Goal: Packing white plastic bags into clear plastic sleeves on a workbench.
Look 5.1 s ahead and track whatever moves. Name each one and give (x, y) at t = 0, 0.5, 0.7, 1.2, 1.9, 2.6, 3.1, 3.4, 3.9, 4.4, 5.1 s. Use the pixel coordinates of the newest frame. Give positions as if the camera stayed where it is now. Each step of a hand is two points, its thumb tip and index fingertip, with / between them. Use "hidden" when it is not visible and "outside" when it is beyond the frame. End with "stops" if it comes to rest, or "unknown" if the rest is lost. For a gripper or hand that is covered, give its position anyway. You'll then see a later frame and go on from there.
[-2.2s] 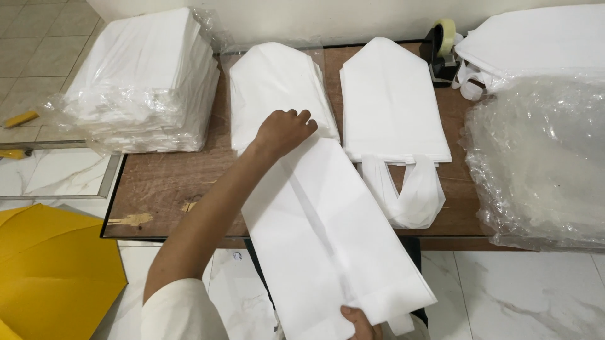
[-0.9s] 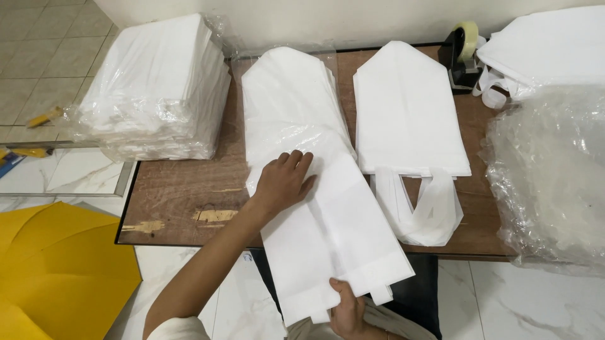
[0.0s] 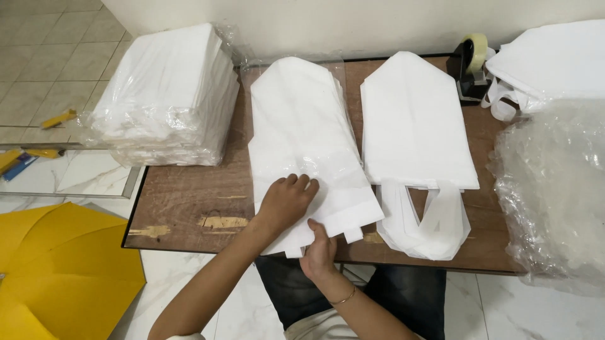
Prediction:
bunch of flat white bags: (310, 178) (306, 133) (301, 121) (299, 114) stops
clear plastic sleeve of white bags: (302, 130) (302, 128) (297, 123) (294, 121) (297, 123) (299, 128) (300, 125) (300, 125) (298, 121) (305, 124) (305, 124)
left hand: (303, 191)/(309, 187) (296, 190)/(299, 186) (290, 186)/(298, 181) (298, 190)/(301, 182) (301, 198)/(302, 191) (304, 213)/(304, 212) (303, 209)/(305, 207) (305, 212)/(303, 208) (289, 193)/(296, 187) (408, 185)/(408, 160) (415, 169)/(399, 150)
right hand: (310, 222)/(312, 212) (302, 175)/(304, 175) (296, 140)/(275, 149) (300, 128)/(281, 132) (303, 188)/(284, 158) (303, 187)/(307, 189) (299, 176)/(305, 182) (305, 195)/(306, 191) (289, 202)/(295, 174) (442, 168)/(451, 156) (467, 159)/(473, 161)

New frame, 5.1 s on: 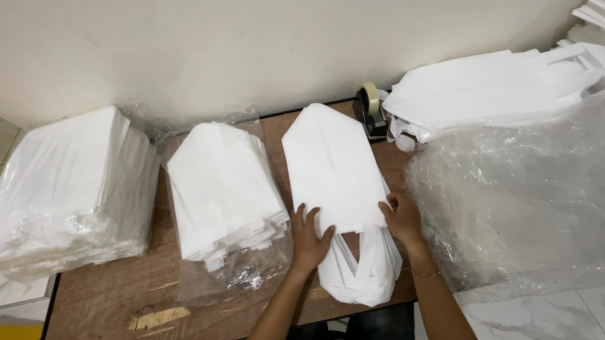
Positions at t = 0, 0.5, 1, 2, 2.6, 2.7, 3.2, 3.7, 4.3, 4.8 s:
bunch of flat white bags: (333, 170) (343, 169) (349, 169) (335, 171) (332, 171) (333, 171) (333, 171) (335, 170) (348, 167) (360, 184)
left hand: (333, 227)/(317, 209) (346, 253)/(332, 213) (336, 239)/(326, 204) (321, 225)/(321, 202) (318, 215)/(317, 198) (322, 219)/(316, 199) (330, 229)/(321, 202) (312, 216)/(314, 218) (322, 209)/(325, 208) (353, 243)/(357, 238)
right hand: (381, 202)/(387, 200) (400, 180)/(400, 173) (409, 211)/(412, 172) (389, 223)/(382, 202) (392, 222)/(381, 200) (386, 232)/(379, 203) (377, 223)/(376, 206) (386, 218)/(380, 208) (386, 217)/(408, 199) (370, 226)/(366, 241)

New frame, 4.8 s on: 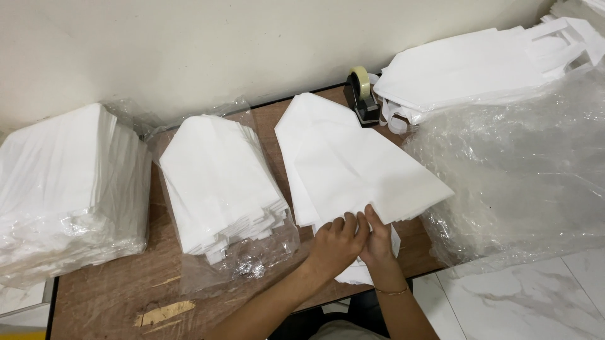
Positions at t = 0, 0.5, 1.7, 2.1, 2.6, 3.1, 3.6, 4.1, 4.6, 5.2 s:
bunch of flat white bags: (357, 165) (353, 181) (353, 298) (342, 314) (302, 308) (283, 277) (241, 211) (221, 183) (216, 180) (206, 178)
clear plastic sleeve of white bags: (221, 195) (221, 195) (219, 192) (227, 196) (228, 193) (230, 190) (224, 196) (213, 195) stops
left hand: (355, 221)/(358, 217) (359, 240)/(368, 234) (246, 205)/(239, 212) (270, 210)/(259, 217) (254, 222)/(267, 212) (290, 214)/(285, 218) (276, 240)/(278, 238) (261, 247)/(265, 251) (252, 254)/(261, 250) (262, 257)/(269, 255)
right hand: (369, 205)/(367, 220) (373, 221)/(377, 219) outside outside outside (299, 333)/(306, 304) (267, 257)/(263, 247) (244, 232)/(240, 225) (238, 221)/(234, 215) (230, 210)/(232, 213)

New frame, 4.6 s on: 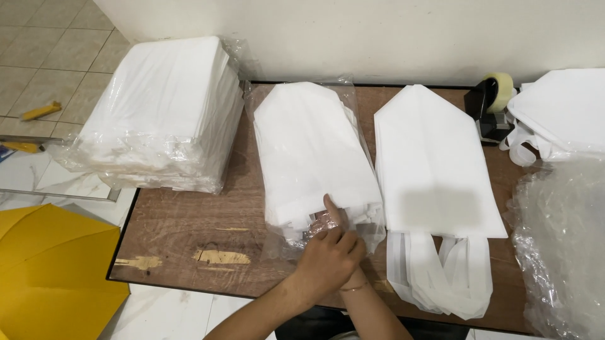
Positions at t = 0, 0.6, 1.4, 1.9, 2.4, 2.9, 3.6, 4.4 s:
left hand: (342, 245)/(354, 246) (351, 252)/(359, 254) (328, 257)/(330, 222) (289, 220)/(305, 209) (309, 253)/(313, 228) (249, 136)/(241, 136) (244, 113)/(252, 114) (323, 268)/(324, 241)
right hand: (324, 202)/(319, 194) (323, 189)/(326, 193) (345, 196)/(325, 196) (346, 231)/(348, 214) (346, 292)/(337, 266) (385, 121)/(382, 118) (350, 97)/(347, 95) (367, 293)/(360, 290)

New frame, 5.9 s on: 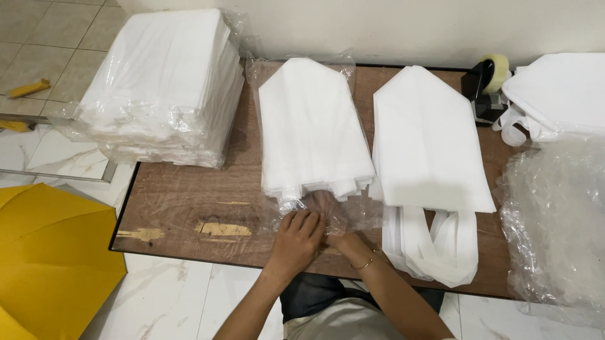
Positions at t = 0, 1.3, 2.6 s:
bunch of flat white bags: (429, 142) (430, 146) (476, 152)
left hand: (322, 230)/(325, 219) (438, 226)/(433, 198) (450, 197)/(487, 186)
right hand: (316, 255)/(313, 246) (482, 191)/(498, 186) (521, 247)/(535, 209)

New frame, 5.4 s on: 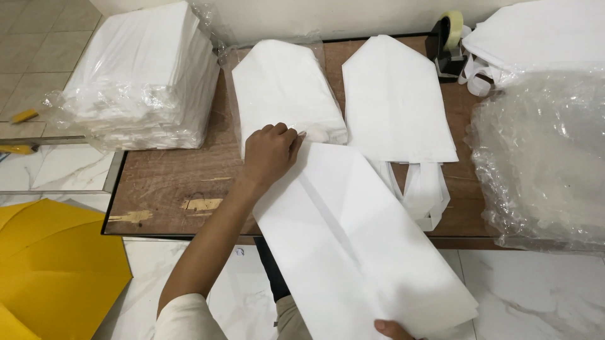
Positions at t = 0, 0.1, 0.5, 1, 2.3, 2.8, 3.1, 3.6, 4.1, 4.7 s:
bunch of flat white bags: hidden (346, 247) (313, 243) (309, 217) (265, 98) (258, 82) (262, 84) (267, 86) stops
clear plastic sleeve of white bags: (284, 98) (285, 100) (282, 101) (285, 103) (252, 88) (251, 87) (252, 86) (260, 91) (268, 95) (264, 92)
left hand: (296, 139)/(294, 139) (303, 141)/(293, 149) (299, 137)/(311, 137) (319, 152)/(320, 156) (287, 160)/(294, 154) (275, 171)/(289, 163) (275, 169)/(286, 160) (284, 177)/(293, 169) (284, 191)/(298, 178) (285, 187)/(298, 176)

